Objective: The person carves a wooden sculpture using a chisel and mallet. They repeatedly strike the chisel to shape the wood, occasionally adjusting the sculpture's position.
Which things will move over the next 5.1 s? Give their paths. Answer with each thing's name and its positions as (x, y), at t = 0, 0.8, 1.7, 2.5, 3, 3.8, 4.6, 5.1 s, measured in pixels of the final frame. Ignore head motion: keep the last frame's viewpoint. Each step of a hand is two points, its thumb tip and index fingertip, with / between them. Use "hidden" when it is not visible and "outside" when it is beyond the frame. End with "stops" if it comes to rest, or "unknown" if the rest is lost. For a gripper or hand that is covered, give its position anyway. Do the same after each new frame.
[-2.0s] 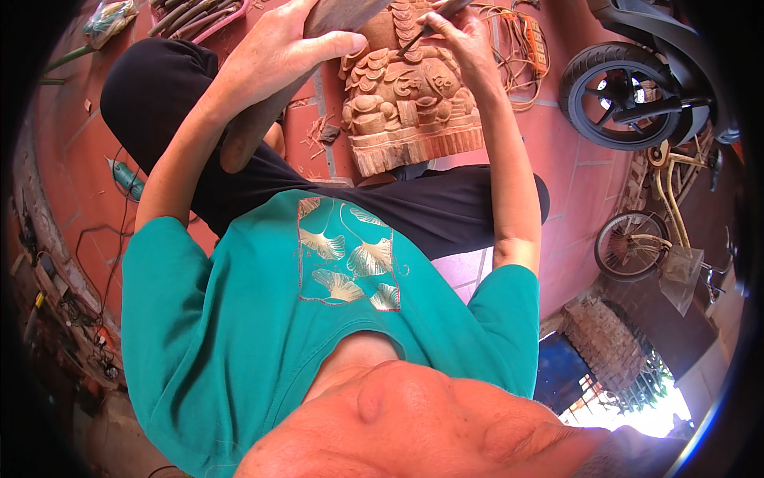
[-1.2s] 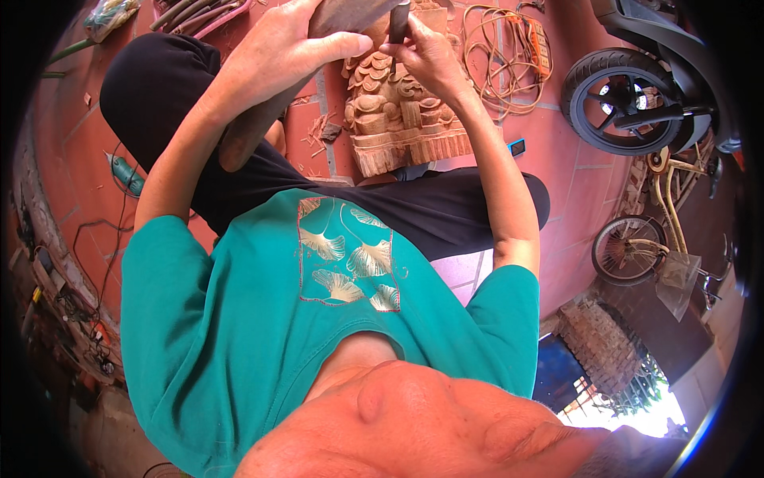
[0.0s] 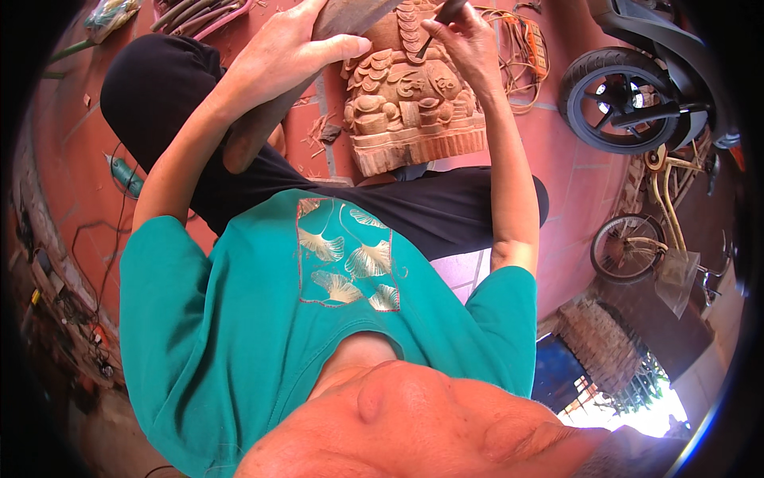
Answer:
long wooden mallet: (318, 38) (343, 37) (362, 37) (352, 39) (346, 42) (338, 50) (325, 51) (329, 58)
dark-handled chisel: (441, 22) (477, 50) (494, 59) (487, 57) (461, 58) (394, 67) (388, 65) (410, 66)
left hand: (360, 41)/(347, 6) (386, 48)/(376, 14) (397, 45)/(383, 11) (396, 41)/(389, 5) (400, 44)/(388, 2) (386, 59)/(367, 13) (355, 65)/(352, 23) (366, 69)/(358, 29)
right hand: (422, 24)/(436, 14) (454, 49)/(467, 49) (480, 57)/(489, 57) (472, 54)/(481, 52) (442, 60)/(451, 50) (379, 81)/(395, 66) (378, 81)/(389, 66) (392, 78)/(409, 70)

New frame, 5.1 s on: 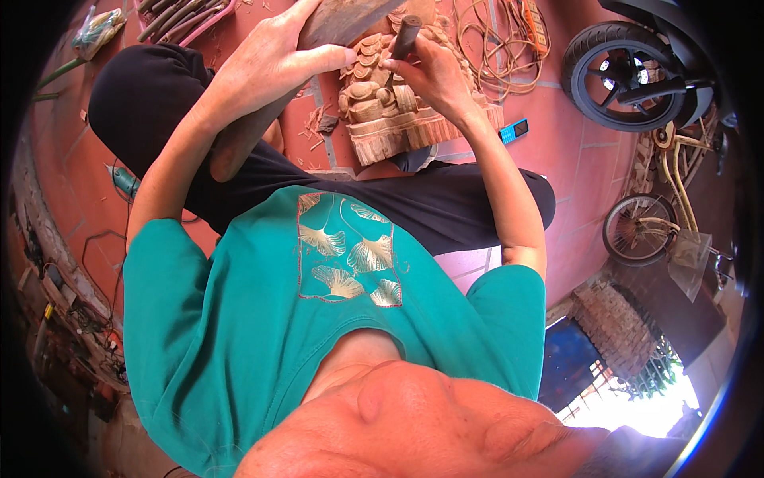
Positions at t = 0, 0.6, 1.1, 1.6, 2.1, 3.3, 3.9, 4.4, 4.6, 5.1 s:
long wooden mallet: (309, 48) (325, 51) (329, 54) (334, 58) (336, 58) (333, 56) stops
dark-handled chisel: (400, 49) (392, 55) (395, 56) (399, 59) (398, 64) (395, 68) (409, 71) (414, 60) (411, 63) (407, 65)
left hand: (347, 55)/(337, 15) (346, 72)/(338, 24) (346, 72)/(342, 26) (359, 77)/(345, 34) (352, 80)/(347, 30) (356, 81)/(348, 26) (357, 74)/(345, 14) (353, 72)/(343, 15) (357, 75)/(346, 17) (358, 77)/(347, 17)
right hand: (383, 63)/(400, 53) (377, 66)/(392, 55) (381, 66)/(394, 53) (381, 68)/(400, 57) (380, 72)/(395, 52) (381, 82)/(391, 69) (390, 79)/(401, 65) (386, 75)/(408, 67) (386, 76)/(409, 70) (385, 75)/(406, 65)

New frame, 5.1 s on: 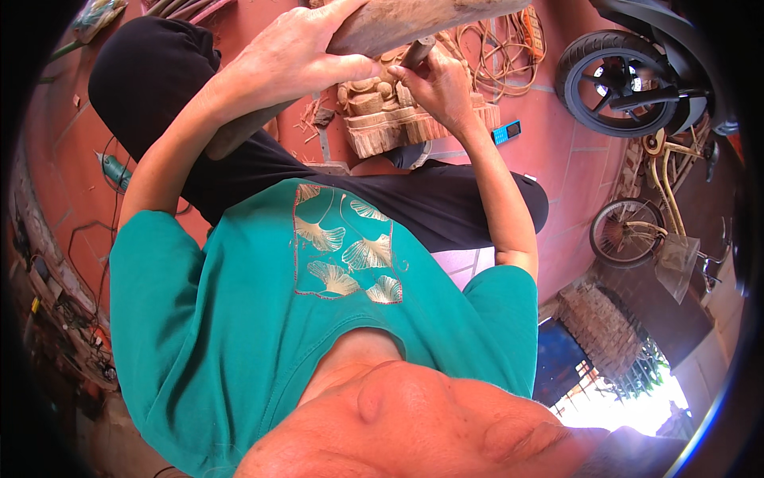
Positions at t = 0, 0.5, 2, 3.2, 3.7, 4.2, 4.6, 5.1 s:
dark-handled chisel: (411, 61) (403, 59) (394, 69) (400, 69) (393, 73) stops
left hand: (369, 66)/(361, 8) (368, 62)/(364, 5) (364, 74)/(363, 19) (358, 68)/(349, 12) (361, 79)/(369, 21) (352, 77)/(350, 21) (353, 74)/(347, 14) (356, 77)/(355, 16)
right hand: (389, 69)/(410, 60) (382, 68)/(398, 57) (380, 81)/(392, 60) (380, 83)/(393, 73) (374, 85)/(392, 74) (371, 87)/(384, 75) (373, 86)/(384, 72) (368, 92)/(376, 62)

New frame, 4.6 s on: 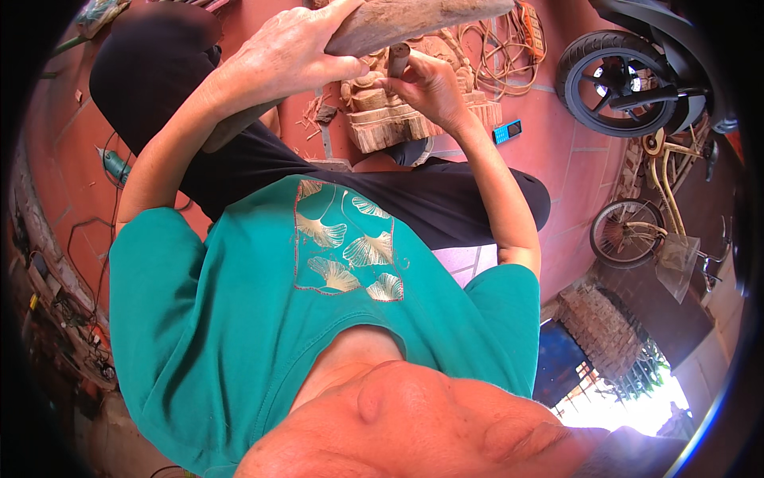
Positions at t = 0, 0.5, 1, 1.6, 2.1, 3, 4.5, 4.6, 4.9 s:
long wooden mallet: (340, 42) (339, 42) (309, 59) (321, 67) (319, 66) (327, 81) (319, 71) (319, 72) (327, 77)
dark-handled chisel: (396, 67) (392, 68) (380, 65) (409, 61) (394, 71) (386, 79) (413, 67) (410, 68) (404, 70)
left hand: (358, 67)/(353, 9) (362, 69)/(362, 11) (343, 82)/(335, 32) (339, 90)/(335, 43) (341, 92)/(336, 45) (337, 107)/(330, 64) (339, 102)/(332, 53) (338, 101)/(331, 53) (352, 108)/(347, 57)
right hand: (377, 82)/(388, 68) (371, 87)/(380, 59) (364, 83)/(372, 62) (385, 77)/(403, 67) (374, 88)/(389, 73) (376, 89)/(387, 78) (395, 77)/(403, 71) stops

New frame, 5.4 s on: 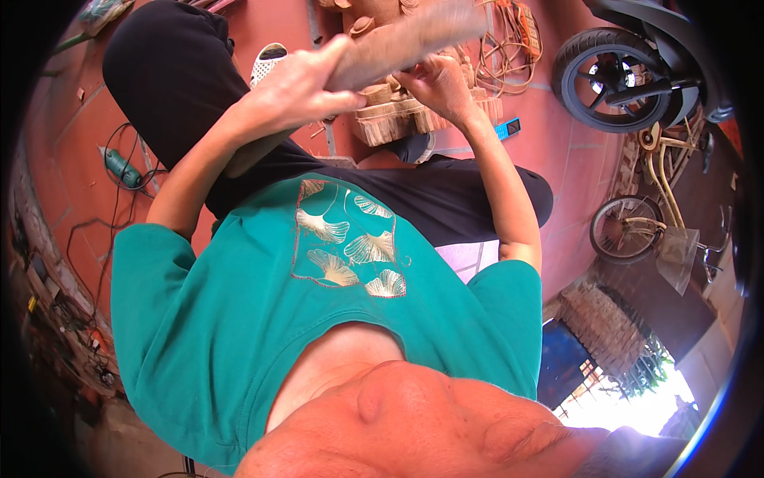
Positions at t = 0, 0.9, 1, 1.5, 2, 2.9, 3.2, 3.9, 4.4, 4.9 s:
long wooden mallet: (341, 73) (327, 58) (327, 58) (325, 28) (331, 23) (329, 19) (326, 23) (327, 26) (321, 23) (321, 22)
dark-handled chisel: (407, 71) (413, 38) (412, 39) (400, 39) (394, 40) (407, 30) (393, 41) (385, 45) (376, 51) (375, 53)
left hand: (353, 98)/(349, 56) (351, 82)/(339, 40) (351, 82)/(339, 40) (364, 49)/(354, 13) (349, 39)/(343, 7) (373, 34)/(361, 1) (368, 41)/(353, 5) (350, 44)/outside (354, 42)/outside (358, 42)/(339, 5)
right hand: (395, 73)/(399, 64) (394, 47)/(399, 40) (394, 48)/(398, 41) (382, 48)/(391, 41) (383, 49)/(385, 40) (386, 39)/(391, 32) (378, 51)/(386, 43) (371, 53)/(379, 45) (374, 68)/(373, 49) (375, 69)/(376, 55)

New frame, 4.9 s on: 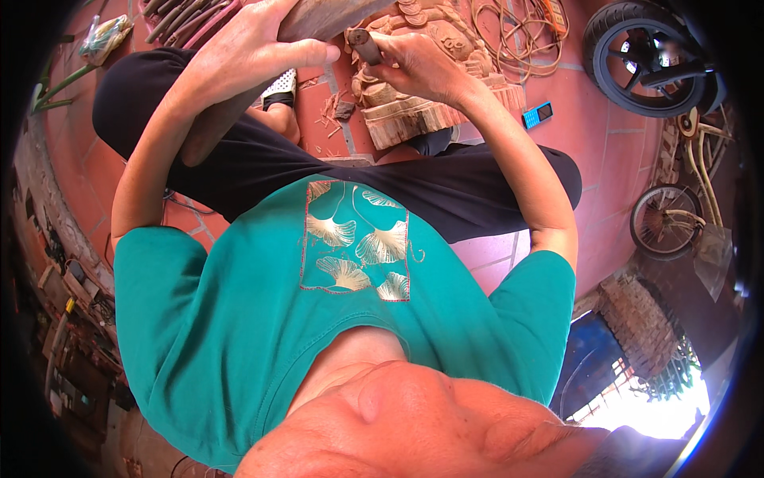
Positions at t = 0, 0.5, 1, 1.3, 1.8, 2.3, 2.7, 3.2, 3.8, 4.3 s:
long wooden mallet: (290, 37) (307, 51) (299, 46) (286, 38) (282, 43) (323, 72) (317, 66) (304, 65) (286, 67) (280, 72)
dark-handled chisel: (369, 51) (368, 56) (357, 75) (389, 38) (378, 49) (383, 56) (387, 62) (377, 65) (369, 63) (374, 58)
left hand: (329, 53)/(310, 12) (328, 76)/(325, 26) (331, 68)/(324, 25) (327, 47)/(307, 8) (324, 51)/(303, 14) (322, 97)/(323, 45) (336, 95)/(332, 36) (330, 93)/(319, 37) (313, 92)/(303, 40) (309, 96)/(300, 41)
right hand: (372, 69)/(370, 54) (374, 71)/(369, 54) (364, 89)/(357, 75) (368, 62)/(384, 42) (360, 74)/(373, 52) (371, 85)/(367, 67) (375, 76)/(381, 62) (364, 85)/(366, 63) (357, 84)/(361, 59) (359, 80)/(367, 57)

